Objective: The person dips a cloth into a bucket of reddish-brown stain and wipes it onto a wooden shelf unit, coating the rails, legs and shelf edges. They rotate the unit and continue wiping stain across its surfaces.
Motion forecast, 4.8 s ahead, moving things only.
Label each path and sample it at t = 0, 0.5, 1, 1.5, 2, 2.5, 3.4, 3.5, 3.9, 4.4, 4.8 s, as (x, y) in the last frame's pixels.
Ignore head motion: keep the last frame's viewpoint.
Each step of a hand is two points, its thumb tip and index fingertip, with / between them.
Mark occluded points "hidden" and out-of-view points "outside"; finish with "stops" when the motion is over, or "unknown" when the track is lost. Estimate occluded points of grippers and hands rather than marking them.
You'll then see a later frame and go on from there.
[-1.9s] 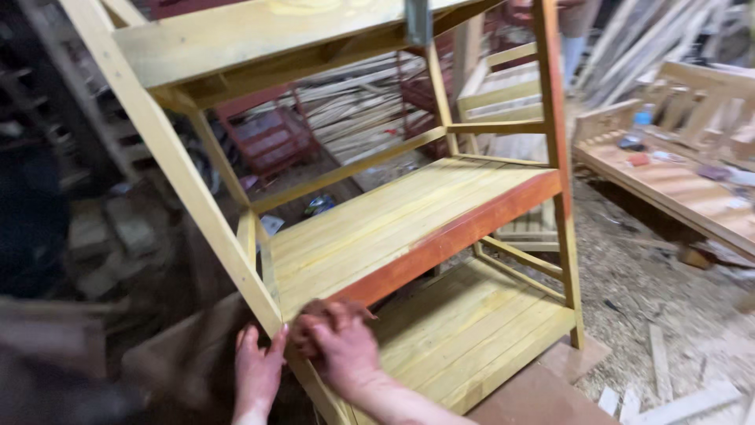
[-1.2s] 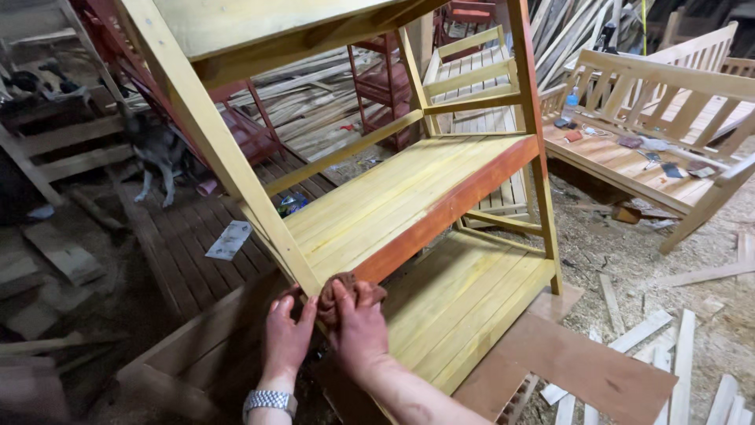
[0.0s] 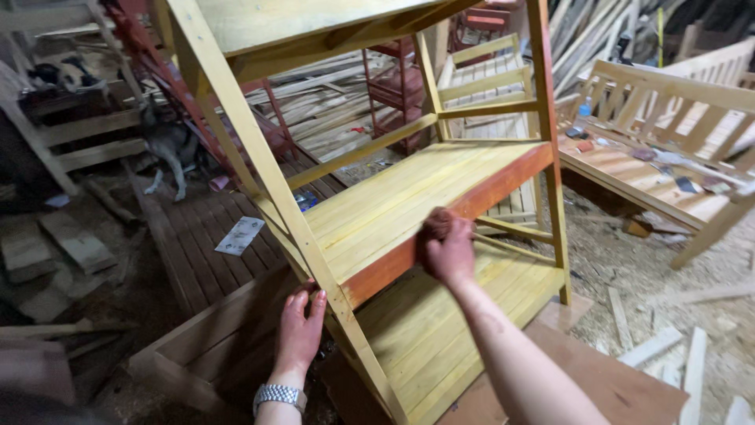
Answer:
reddish-brown staining cloth: (436, 229) (414, 253) (366, 253) (371, 247) (338, 263) (421, 216) (402, 228) (443, 199) (446, 208) (382, 274) (452, 223)
left hand: (324, 294)/(317, 283) (337, 287)/(323, 271) (323, 282)/(304, 284) (311, 287)/(307, 289) (315, 288)/(309, 291) (308, 294)/(303, 288) (297, 303)/(289, 297) (298, 303)/(292, 301) (310, 293)/(300, 291) (317, 290)/(307, 297) (324, 288)/(316, 289)
right hand: (435, 240)/(448, 212) (427, 235)/(399, 230) (359, 260)/(368, 228) (369, 263)/(360, 242) (334, 272)/(331, 249) (433, 219)/(427, 199) (402, 249)/(401, 228) (441, 206)/(439, 191) (442, 227)/(444, 202) (380, 299)/(392, 250) (442, 232)/(473, 203)

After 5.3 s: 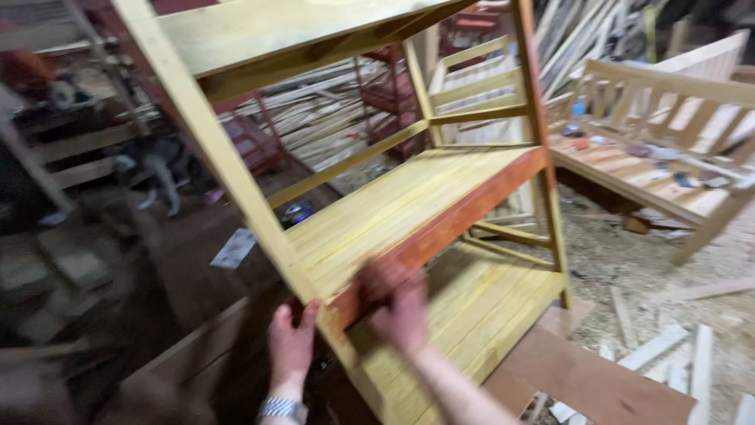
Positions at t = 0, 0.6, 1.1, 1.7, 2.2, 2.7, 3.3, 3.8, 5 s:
reddish-brown staining cloth: (376, 284) (379, 274) (402, 262) (500, 191) (485, 197) (367, 286) (353, 319) (346, 316) (255, 214)
left hand: (316, 303)/(307, 308) (310, 303)/(293, 302) (353, 288)/(350, 277) (402, 268)/(402, 257) (387, 258)/(386, 251) (324, 294)/(324, 284) (338, 367)/(324, 342) (315, 316)/(303, 299) (258, 235)/(305, 235)
right hand: (377, 296)/(373, 273) (377, 294)/(384, 258) (403, 279)/(417, 234) (499, 189)/(525, 164) (485, 208)/(503, 181) (367, 308)/(384, 259) (359, 324)/(376, 276) (392, 320)/(405, 272) (273, 209)/(263, 175)

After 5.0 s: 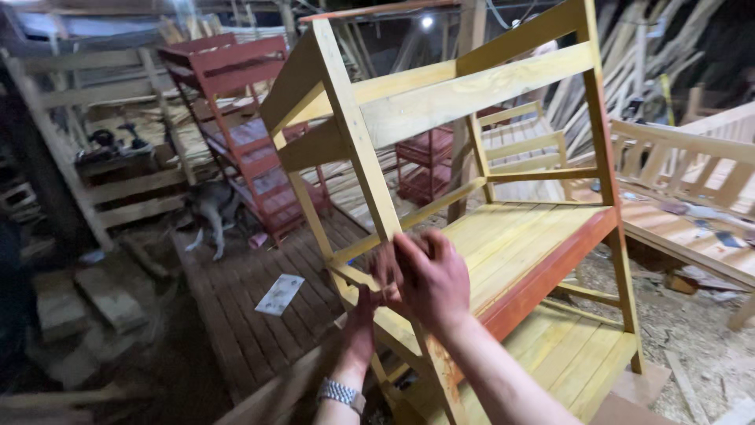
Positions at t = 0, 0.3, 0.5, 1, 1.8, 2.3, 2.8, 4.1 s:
reddish-brown staining cloth: (387, 269) (366, 198) (394, 289) (367, 188) (363, 216) (393, 292) (348, 142) (372, 237)
right hand: (400, 265)/(400, 235) (386, 216)/(378, 173) (408, 308)/(397, 274) (379, 206)/(358, 178) (377, 232)/(367, 201) (404, 308)/(405, 277) (364, 174)/(372, 137) (390, 257)/(365, 206)

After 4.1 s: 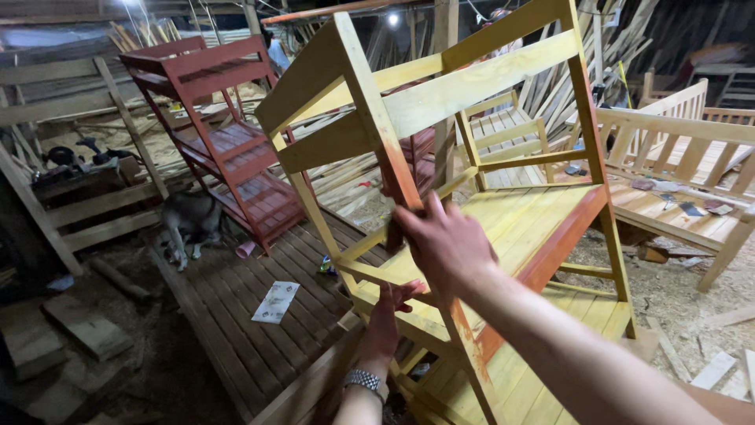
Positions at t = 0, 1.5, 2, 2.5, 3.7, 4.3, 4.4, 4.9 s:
reddish-brown staining cloth: (399, 228) (461, 329) (451, 275) (418, 258) (396, 257) (401, 239) (393, 237) (441, 308)
left hand: (383, 283)/(419, 282) (435, 284)/(427, 285) (362, 216)/(370, 217) (346, 194)/(356, 180) (339, 244)/(358, 216) (349, 256)/(370, 234) (338, 258)/(365, 236) (346, 267)/(376, 253)
right hand: (417, 246)/(389, 198) (466, 298)/(461, 284) (509, 235)/(483, 241) (433, 144)/(433, 140) (395, 223)/(411, 196) (384, 163)/(382, 145) (379, 152)/(375, 142) (398, 254)/(403, 230)

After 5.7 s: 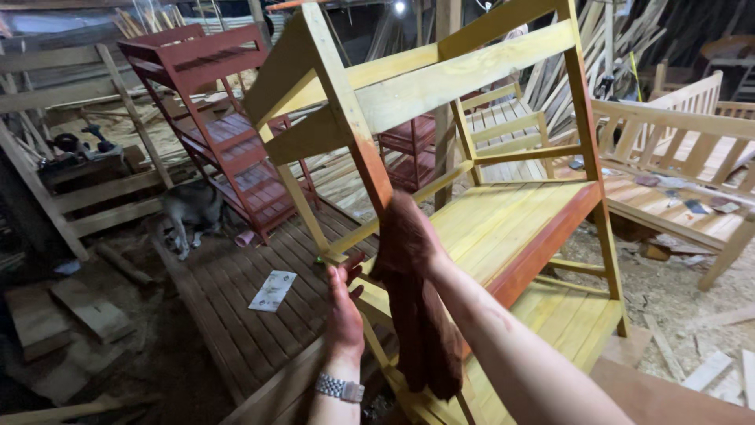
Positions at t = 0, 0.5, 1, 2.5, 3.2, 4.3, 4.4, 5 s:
reddish-brown staining cloth: (415, 295) (375, 250) (401, 302) (465, 389) (501, 376) (484, 286) (480, 315) (474, 304)
left hand: (331, 271)/(360, 253) (312, 276)/(335, 256) (346, 280)/(367, 267) (464, 363)/(452, 353) (468, 366)/(453, 352) (449, 345)/(434, 350) (447, 344)/(426, 339) (448, 340)/(422, 311)
right hand: (380, 206)/(377, 194) (377, 158)/(379, 158) (390, 256)/(406, 241) (464, 408)/(469, 371) (556, 374)/(550, 346) (487, 288)/(504, 273) (466, 320)/(474, 301) (487, 316)/(496, 293)

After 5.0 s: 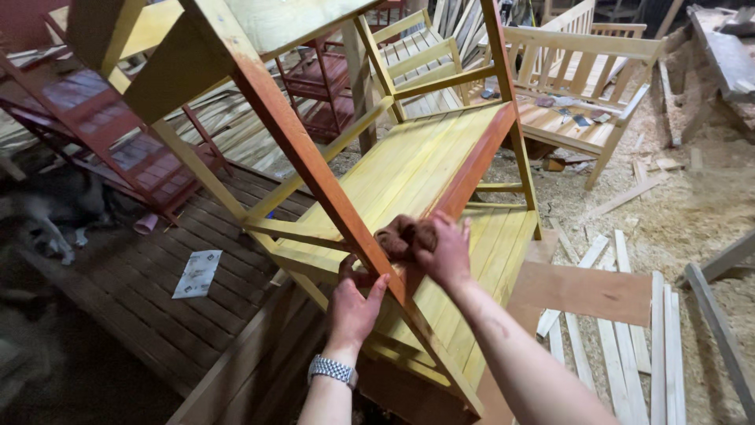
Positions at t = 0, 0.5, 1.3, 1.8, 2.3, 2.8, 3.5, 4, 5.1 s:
reddish-brown staining cloth: (407, 238) (423, 270) (402, 225) (398, 217) (405, 217) (406, 219) (397, 216) (411, 225) (430, 241)
left hand: (387, 278)/(358, 256) (382, 274)/(364, 260) (369, 269)/(357, 267) (370, 266)/(361, 263) (372, 267)/(360, 263) (374, 267)/(359, 262) (374, 269)/(362, 267) (376, 270)/(367, 264) (374, 277)/(365, 281)
right hand: (420, 247)/(425, 224) (448, 253)/(437, 250) (419, 213)/(407, 188) (379, 258)/(368, 251) (390, 271)/(368, 246) (398, 266)/(380, 259) (411, 228)/(402, 223) (409, 269)/(387, 243) (419, 242)/(431, 216)

